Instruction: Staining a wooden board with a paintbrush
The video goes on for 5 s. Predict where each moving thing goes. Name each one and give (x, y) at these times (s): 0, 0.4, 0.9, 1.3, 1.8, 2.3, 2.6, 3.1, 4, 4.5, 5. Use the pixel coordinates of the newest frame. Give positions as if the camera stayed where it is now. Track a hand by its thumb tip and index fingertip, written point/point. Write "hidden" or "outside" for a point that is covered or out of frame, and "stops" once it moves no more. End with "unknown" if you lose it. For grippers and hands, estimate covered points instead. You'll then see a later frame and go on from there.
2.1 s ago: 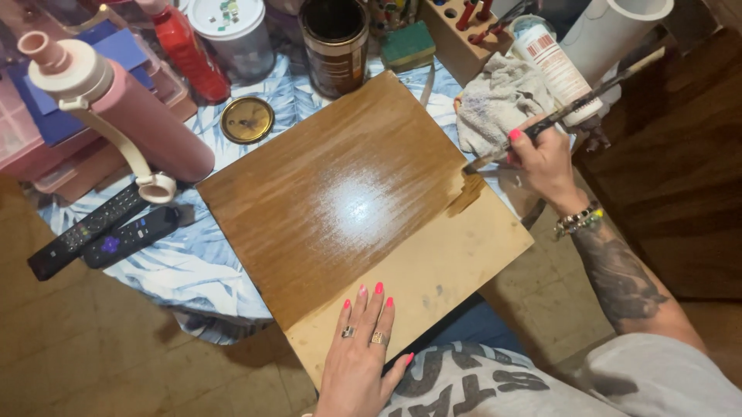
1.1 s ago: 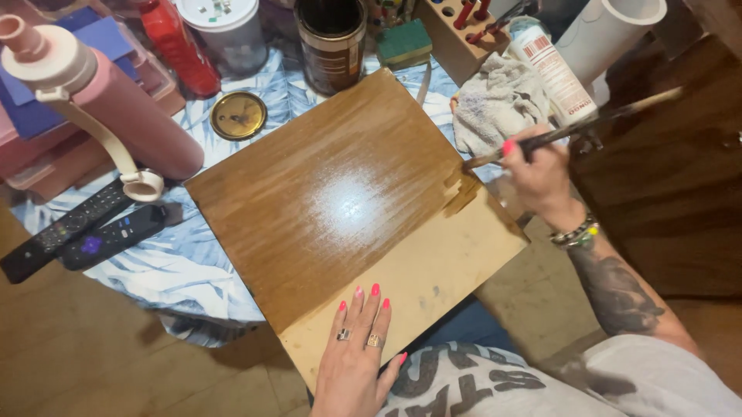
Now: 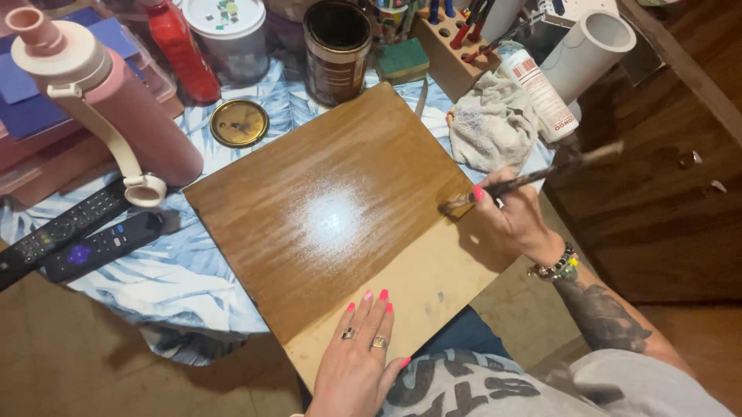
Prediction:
long dark-handled paintbrush: (531, 177) (523, 194) (531, 186) (534, 204) (543, 213) (547, 203) (555, 202) (560, 204) (572, 160) (576, 149) (568, 142)
left hand: (408, 358)/(391, 308) (408, 357)/(393, 309) (404, 336)/(392, 292) (408, 347)/(403, 304) (403, 352)/(401, 306) (403, 349)/(401, 304) (408, 345)/(401, 303) (409, 344)/(402, 301) (413, 338)/(408, 297) stops
right hand: (480, 187)/(483, 191) (477, 198)/(480, 195) (477, 198)/(480, 195) (481, 206)/(488, 198) (475, 217)/(479, 212) (483, 211)/(486, 209) (496, 204)/(503, 203) (493, 206)/(498, 205) (523, 173)/(525, 177) (532, 157)/(537, 162) (525, 151)/(528, 157)

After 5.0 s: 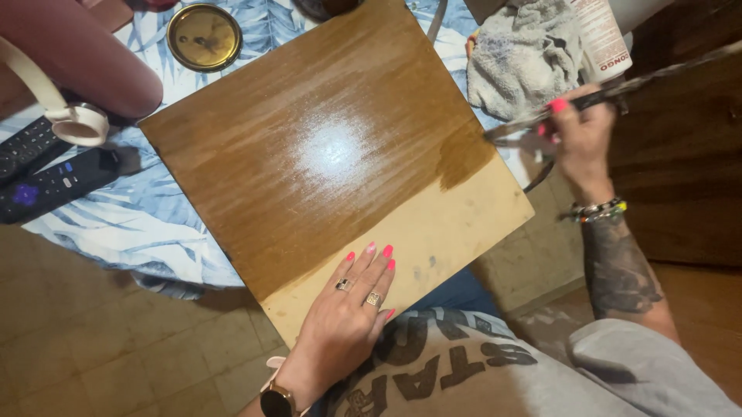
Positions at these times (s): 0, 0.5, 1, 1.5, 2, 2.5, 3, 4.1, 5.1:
long dark-handled paintbrush: (614, 91) (598, 94) (607, 91) (612, 81) (537, 102) (509, 131) (537, 125) (569, 127) (543, 182)
left hand: (392, 307)/(392, 267) (390, 308)/(393, 267) (392, 310)/(393, 268) (392, 312)/(392, 272) (389, 318)/(388, 275) (387, 318)/(387, 275) (387, 320)/(386, 276) (387, 316)/(386, 273) (371, 335)/(370, 287)
right hand: (557, 99)/(558, 107) (538, 105)/(538, 115) (542, 96)/(543, 104) (552, 87)/(551, 95) (467, 125)/(471, 127) (438, 147)/(442, 148) (470, 128)/(477, 130) (510, 135)/(511, 130) (477, 174)/(484, 171)

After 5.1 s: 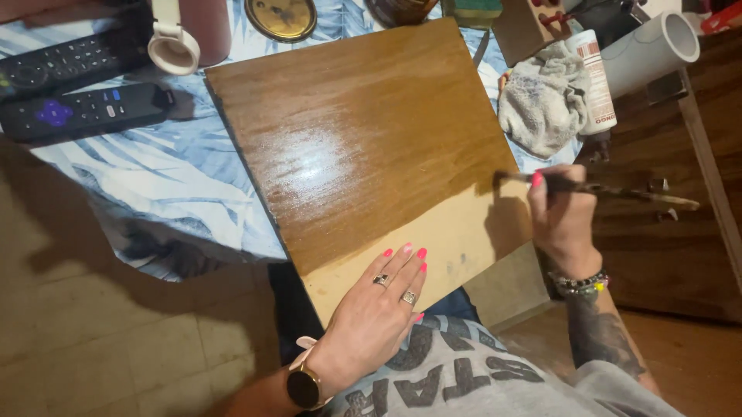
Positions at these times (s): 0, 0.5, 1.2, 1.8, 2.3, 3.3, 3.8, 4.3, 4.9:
long dark-handled paintbrush: (595, 189) (577, 214) (593, 197) (601, 217) (606, 207) (613, 164) (603, 159) (582, 151) (584, 129)
left hand: (420, 318)/(423, 271) (426, 315)/(426, 269) (432, 311)/(432, 264) (434, 310)/(435, 264) (433, 310)/(435, 264) (429, 314)/(429, 268) stops
right hand: (534, 178)/(539, 176) (520, 197)/(523, 191) (528, 194)/(523, 195) (545, 198)/(548, 194) (548, 190)/(551, 186) (545, 162)/(551, 161) (541, 158)/(542, 159) (513, 158)/(516, 158) (517, 134)/(519, 135)

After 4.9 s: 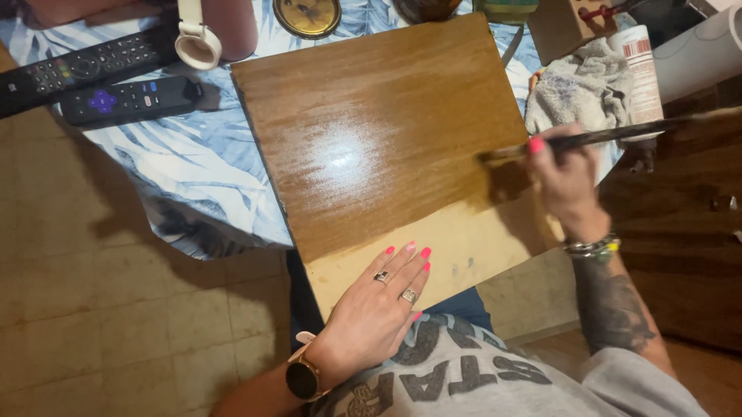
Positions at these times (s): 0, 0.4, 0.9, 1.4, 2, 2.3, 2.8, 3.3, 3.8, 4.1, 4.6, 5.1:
long dark-handled paintbrush: (610, 134) (554, 149) (597, 141) (649, 110) (642, 114) (551, 118) (578, 107) (636, 117) (645, 126) (551, 157) (610, 147) (639, 160)
right hand: (535, 137)/(538, 138) (484, 157)/(486, 152) (522, 142)/(527, 142) (588, 111)/(588, 115) (587, 113)/(587, 119) (494, 139)/(495, 136) (509, 129)/(509, 129) (574, 123)/(579, 126) (589, 129)/(593, 134) (489, 177)/(489, 173) (537, 165)/(538, 165) (590, 158)/(596, 164)

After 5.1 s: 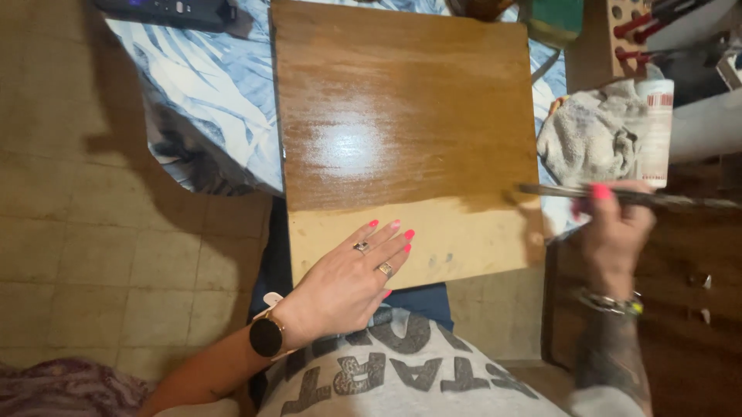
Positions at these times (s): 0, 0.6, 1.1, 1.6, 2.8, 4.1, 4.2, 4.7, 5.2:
long dark-handled paintbrush: (635, 197) (646, 188) (652, 147) (620, 129) (629, 137) (515, 123) (571, 130) (485, 138) (605, 126)
left hand: (388, 291)/(409, 250) (388, 289)/(409, 249) (390, 291)/(409, 250) (388, 289)/(409, 250) (389, 290)/(410, 251) (367, 300)/(381, 267) (366, 300)/(382, 264) (367, 300)/(382, 264) (361, 301)/(379, 267)
right hand: (590, 185)/(595, 192) (595, 172)/(599, 177) (602, 139)/(601, 147) (554, 134)/(554, 136) (566, 137)/(568, 142) (443, 141)/(450, 140) (496, 141)/(501, 141) (415, 154)/(423, 149) (531, 134)/(541, 133)

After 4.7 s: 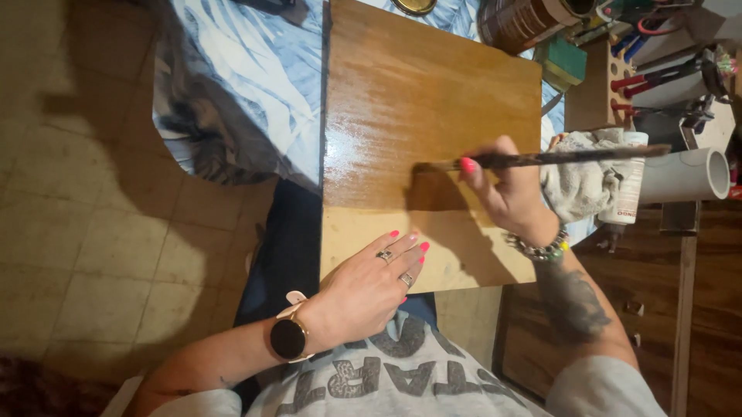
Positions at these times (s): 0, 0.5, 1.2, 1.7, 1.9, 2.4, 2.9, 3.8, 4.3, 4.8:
long dark-handled paintbrush: (541, 159) (629, 163) (627, 175) (531, 172) (618, 193) (548, 186) (620, 165) (696, 99) (673, 67) (654, 42)
left hand: (400, 301)/(416, 267) (394, 301)/(412, 269) (400, 304)/(421, 263) (404, 307)/(423, 264) (405, 308)/(423, 263) (411, 311)/(423, 262) (411, 308)/(427, 261) (425, 310)/(435, 262) (426, 303)/(438, 261) (425, 299)/(438, 259)
right hand: (472, 165)/(476, 161) (562, 161)/(568, 162) (548, 170)/(555, 169) (451, 182)/(452, 173) (544, 189)/(548, 186) (476, 192)/(478, 188) (553, 168)/(560, 162) (656, 86)/(659, 94) unknown

